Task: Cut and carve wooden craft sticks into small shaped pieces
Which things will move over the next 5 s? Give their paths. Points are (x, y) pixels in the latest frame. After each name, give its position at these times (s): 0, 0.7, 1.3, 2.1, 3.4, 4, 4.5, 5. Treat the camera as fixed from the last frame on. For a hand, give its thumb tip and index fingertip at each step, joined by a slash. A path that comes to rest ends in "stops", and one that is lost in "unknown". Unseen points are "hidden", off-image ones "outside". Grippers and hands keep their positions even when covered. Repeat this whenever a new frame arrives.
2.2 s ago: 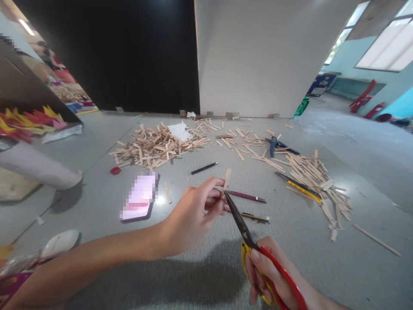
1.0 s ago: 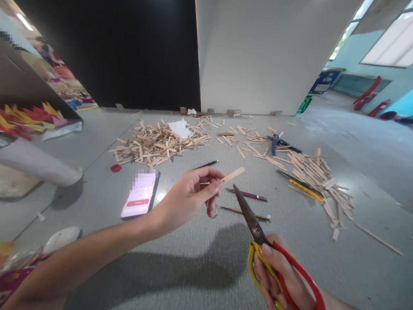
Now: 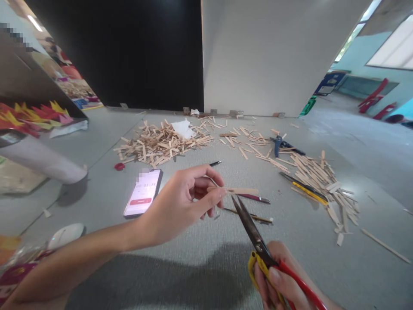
scissors with red and yellow handles: (262, 250) (255, 254) (253, 254) (253, 252) (251, 253) (251, 252) (262, 211) (273, 193)
short cut wooden craft stick: (242, 191) (219, 206) (217, 207) (221, 205) (221, 215) (220, 215) (219, 196) (216, 199)
left hand: (227, 188)/(223, 194) (226, 186)/(218, 203) (227, 187)/(218, 205) (228, 184)/(229, 202) (229, 187)/(226, 208) (227, 184)/(224, 204) (220, 170)/(216, 188) (223, 189)/(215, 195)
right hand: (264, 265)/(261, 289) (252, 265)/(262, 295) (245, 261)/(263, 293) (251, 262)/(255, 281) (234, 265)/(265, 283) (246, 262)/(257, 287) (250, 211)/(265, 229) (272, 199)/(274, 203)

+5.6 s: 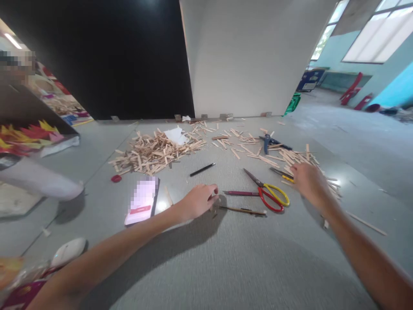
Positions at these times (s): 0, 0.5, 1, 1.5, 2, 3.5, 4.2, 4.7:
short cut wooden craft stick: (211, 197) (209, 192) (209, 192) (209, 193) (214, 207) (210, 205) stops
long wooden craft stick: hidden hidden hidden (228, 196) (198, 230) (204, 210) (235, 191) (229, 203)
maroon craft knife: (242, 194) (242, 194) (242, 194) (242, 194) (242, 194) (242, 194) (237, 183) (236, 181)
left hand: (217, 197)/(217, 199) (219, 204)/(224, 202) (223, 213)/(231, 210) (210, 198)/(207, 184) (209, 177)/(209, 178) (205, 169)/(212, 174) (204, 192)/(207, 191) (197, 181)/(201, 177)
right hand: (286, 173)/(283, 179) (282, 171)/(287, 166) unknown

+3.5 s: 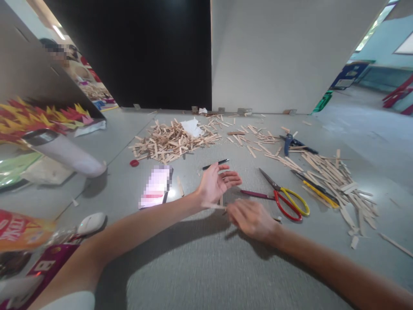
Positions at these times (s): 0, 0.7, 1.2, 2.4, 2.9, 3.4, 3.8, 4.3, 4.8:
short cut wooden craft stick: (221, 201) (221, 201) (221, 201) (211, 178) (200, 170) (224, 163) (242, 158) (245, 185) (236, 196)
long wooden craft stick: (216, 206) (248, 191) (241, 202) (232, 204) (232, 204) (229, 197) (233, 189) (238, 205) (237, 205)
black pen: (216, 164) (216, 164) (216, 166) (198, 144) (210, 158) (221, 170) (229, 179) (227, 195) (222, 190)
maroon craft knife: (257, 195) (253, 182) (266, 180) stops
yellow mechanical pencil: (274, 218) (263, 211) hidden (257, 176) stops
left hand: (219, 163)/(227, 169) (215, 187)/(218, 186) (209, 175)/(214, 171) (191, 164)/(191, 166) unknown
right hand: (230, 204)/(230, 214) (266, 200)/(260, 205) (258, 204)/(248, 207) (214, 190)/(213, 187) (202, 176)/(203, 169) (234, 192)/(236, 192) (242, 165)/(244, 160) (250, 194)/(246, 193) (247, 201)/(237, 198)

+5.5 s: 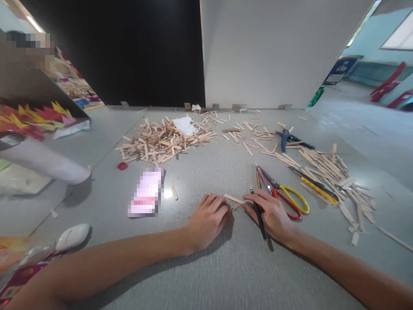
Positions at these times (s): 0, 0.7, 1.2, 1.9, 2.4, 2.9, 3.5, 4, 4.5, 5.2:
long wooden craft stick: (236, 207) (242, 228) stops
black pen: (259, 218) (268, 202) (256, 193) (257, 196) (256, 196) (257, 195) (257, 196) (256, 196) (260, 194) (259, 196)
left hand: (228, 210)/(231, 212) (234, 223)/(236, 213) stops
right hand: (245, 200)/(242, 200) (240, 198)/(243, 205) (228, 195)/(241, 203) (227, 195)/(241, 206) (229, 194)/(243, 206) stops

